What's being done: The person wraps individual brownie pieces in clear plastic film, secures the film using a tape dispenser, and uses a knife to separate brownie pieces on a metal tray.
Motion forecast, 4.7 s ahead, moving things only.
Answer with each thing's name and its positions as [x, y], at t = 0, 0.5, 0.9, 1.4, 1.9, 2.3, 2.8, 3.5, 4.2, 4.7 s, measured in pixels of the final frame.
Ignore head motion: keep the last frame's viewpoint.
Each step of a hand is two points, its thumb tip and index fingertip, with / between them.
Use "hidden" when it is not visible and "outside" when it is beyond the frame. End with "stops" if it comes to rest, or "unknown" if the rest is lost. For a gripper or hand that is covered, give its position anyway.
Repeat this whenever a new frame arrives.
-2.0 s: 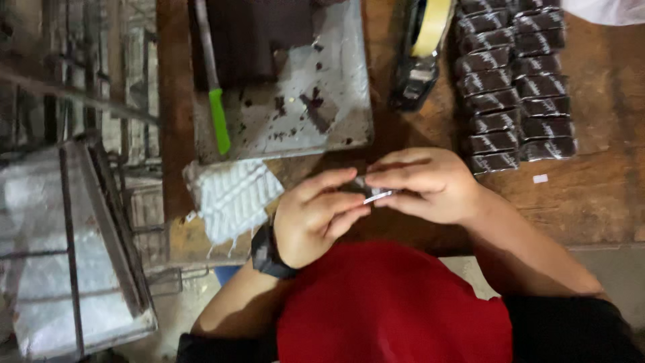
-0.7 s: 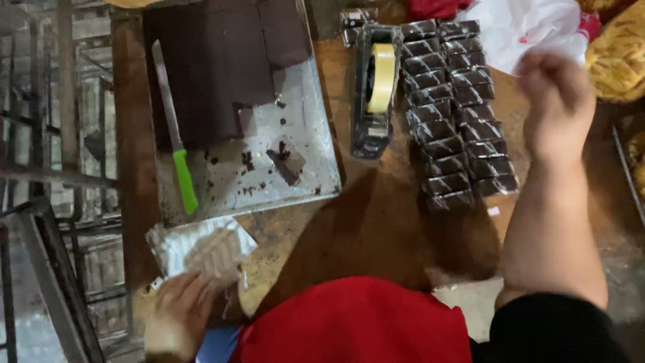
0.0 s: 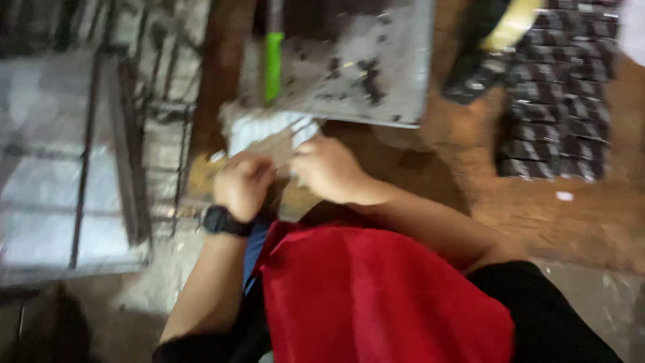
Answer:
clear printed plastic film: [282, 156] [281, 164] [310, 140] [419, 212] [411, 207] [428, 182] [421, 180] [396, 187] [417, 175] [419, 172]
left hand: [274, 166]/[266, 165] [278, 173]/[267, 152] [280, 176]/[268, 148] [391, 225]/[411, 193] [393, 222]/[399, 220] [396, 204]/[415, 192] [396, 211]/[409, 202] [393, 215]/[403, 206] [385, 211]/[401, 200] [394, 200]/[396, 195]
right hand: [298, 177]/[299, 174] [297, 166]/[295, 160] [332, 122]/[329, 126] [437, 232]/[440, 226] [421, 211]/[421, 192] [452, 173]/[459, 156] [431, 177]/[433, 160] [342, 73]/[365, 58] [446, 183]/[455, 141] [428, 192]/[440, 147]

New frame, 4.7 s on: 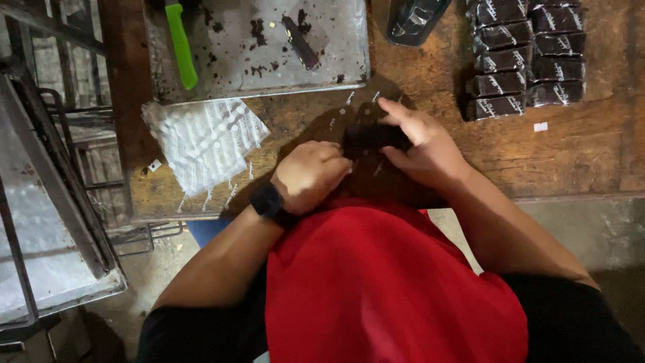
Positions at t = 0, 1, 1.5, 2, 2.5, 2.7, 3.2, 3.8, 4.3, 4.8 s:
brownie piece: [374, 137] [384, 134] [385, 136] [370, 136] [378, 115] [379, 136] [383, 155] [362, 149] [325, 134] [332, 120]
clear printed plastic film: [367, 136] [382, 130] [381, 131] [370, 136] [378, 106] [380, 132] [383, 153] [364, 149] [328, 134] [332, 120]
left hand: [346, 173]/[348, 167] [362, 151]/[376, 127] [363, 153]/[375, 134] [361, 151]/[358, 138] [378, 144]/[359, 88] [386, 170]/[377, 130] [379, 181]/[397, 182] [353, 165]/[363, 149] [331, 150]/[325, 129] [342, 145]/[331, 97]
right hand: [384, 154]/[383, 102] [396, 110]/[392, 92] [387, 123]/[386, 111] [387, 153]/[389, 140] [382, 155]/[405, 135] [395, 162]/[411, 137] [397, 164]/[407, 149] [428, 112]/[417, 122] outside [388, 87]/[382, 88]

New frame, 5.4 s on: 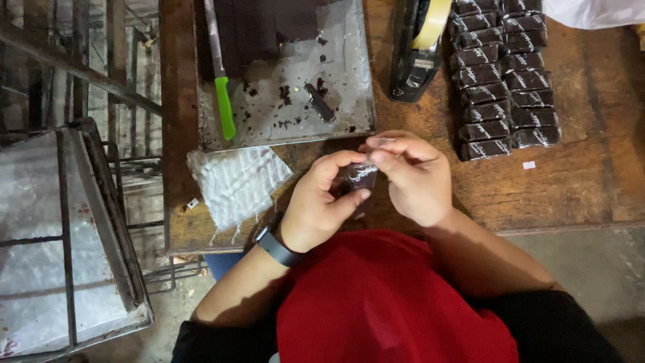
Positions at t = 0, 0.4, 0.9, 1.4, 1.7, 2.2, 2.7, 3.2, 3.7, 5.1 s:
brownie piece: [361, 175] [361, 178] [363, 194] [365, 196] [338, 183] [360, 177] [359, 182] [365, 191] [358, 187] [358, 186]
clear printed plastic film: [361, 175] [361, 178] [363, 194] [365, 196] [336, 180] [360, 177] [359, 182] [365, 191] [360, 185] [358, 186]
left hand: [365, 196]/[359, 158] [369, 195]/[363, 158] [365, 211]/[364, 178] [364, 215]/[353, 174] [344, 198]/[314, 148] [351, 195]/[319, 145] [362, 202]/[339, 169] [357, 211]/[362, 195] [360, 214]/[367, 198] [358, 200]/[356, 181]
right hand: [378, 159]/[380, 150] [374, 166]/[376, 159] [377, 178]/[380, 158] [369, 175]/[366, 159] [364, 207]/[360, 169] [367, 198]/[378, 157] [361, 184]/[358, 175] [371, 210]/[375, 189] [369, 206]/[368, 190] [441, 44]/[432, 52]

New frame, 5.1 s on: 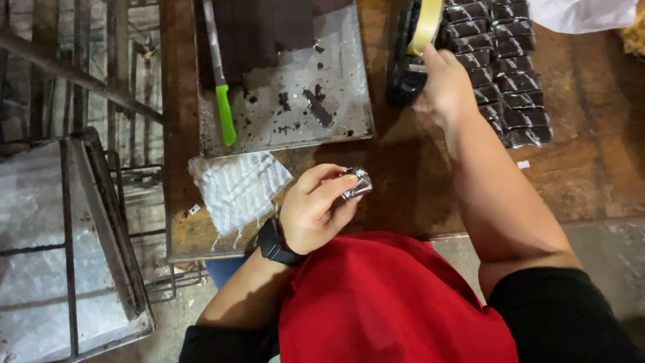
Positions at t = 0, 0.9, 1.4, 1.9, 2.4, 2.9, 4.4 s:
brownie piece: [355, 184] [349, 188] [351, 194] [366, 204] [359, 193] [368, 183] [528, 166]
clear printed plastic film: [355, 184] [349, 188] [351, 194] [366, 204] [359, 193] [368, 183] [528, 166]
left hand: [355, 197]/[352, 179] [351, 199]/[347, 169] [353, 207]/[349, 180] [349, 215]/[354, 198] [356, 209]/[350, 184] [366, 198]/[365, 143] [240, 227]/[237, 221]
right hand: [432, 44]/[423, 52] [365, 174]/[363, 170] [357, 188]/[359, 178] [369, 183]/[371, 164] [382, 186]/[377, 168] [380, 190]/[374, 161] [266, 220]/[253, 208]

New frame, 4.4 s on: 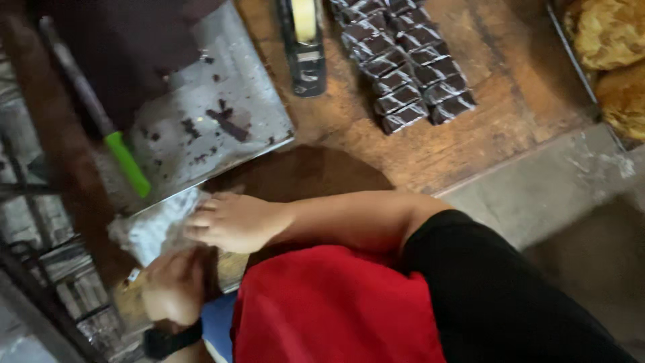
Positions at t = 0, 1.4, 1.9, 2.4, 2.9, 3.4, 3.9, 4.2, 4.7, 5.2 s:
clear printed plastic film: hidden [287, 219] [331, 189] [334, 186] [327, 180] [309, 185] [318, 179] [316, 181] [313, 179] [311, 167]
brownie piece: hidden hidden hidden hidden hidden [217, 57] [265, 111] [326, 165] [319, 177] [312, 175]
left hand: [198, 259]/[192, 254] [280, 231]/[256, 200] [320, 223]/[322, 211] [315, 228]/[317, 219] [319, 229]/[328, 216] [312, 233]/[321, 217] [308, 226]/[317, 212] [304, 227]/[311, 214] [304, 200]/[299, 199] [301, 176]/[293, 171]
right hand: [220, 245]/[202, 237] [312, 207]/[293, 202] [364, 182]/[352, 180] [347, 155]/[345, 151] [281, 104]/[278, 99] [213, 79]/[222, 56] [288, 124]/[278, 72] [336, 182]/[325, 129] [332, 191]/[315, 146] [325, 171]/[330, 166]

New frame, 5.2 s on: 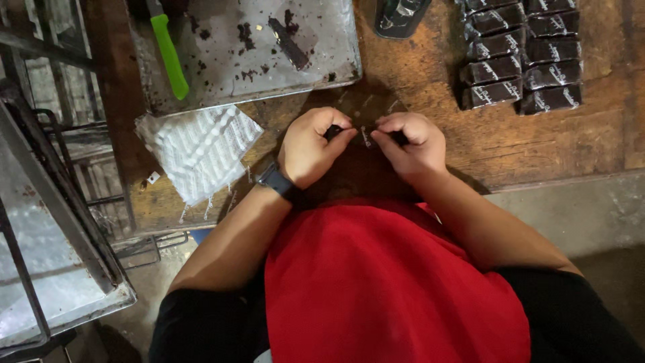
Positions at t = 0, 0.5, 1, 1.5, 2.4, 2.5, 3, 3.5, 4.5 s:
clear printed plastic film: [365, 126] [377, 129] [373, 127] [374, 140] [366, 105] [361, 99] [383, 142] [392, 155] [333, 132]
brownie piece: [364, 135] [377, 134] [377, 141] [376, 144] [370, 110] [365, 105] [383, 142] [392, 155] [331, 132]
left hand: [352, 133]/[346, 125] [358, 148]/[368, 119] [352, 149]/[375, 128] [361, 164]/[370, 138] [367, 126]/[347, 98] [379, 113]/[358, 78] [389, 171]/[392, 149] [377, 180]/[396, 180] [327, 145]/[332, 128]
right hand: [377, 134]/[386, 129] [386, 122]/[385, 105] [390, 121]/[390, 112] [384, 129]/[383, 123] [382, 137]/[393, 136] [375, 132]/[393, 137] [398, 167]/[408, 141] [405, 159]/[419, 135] outside

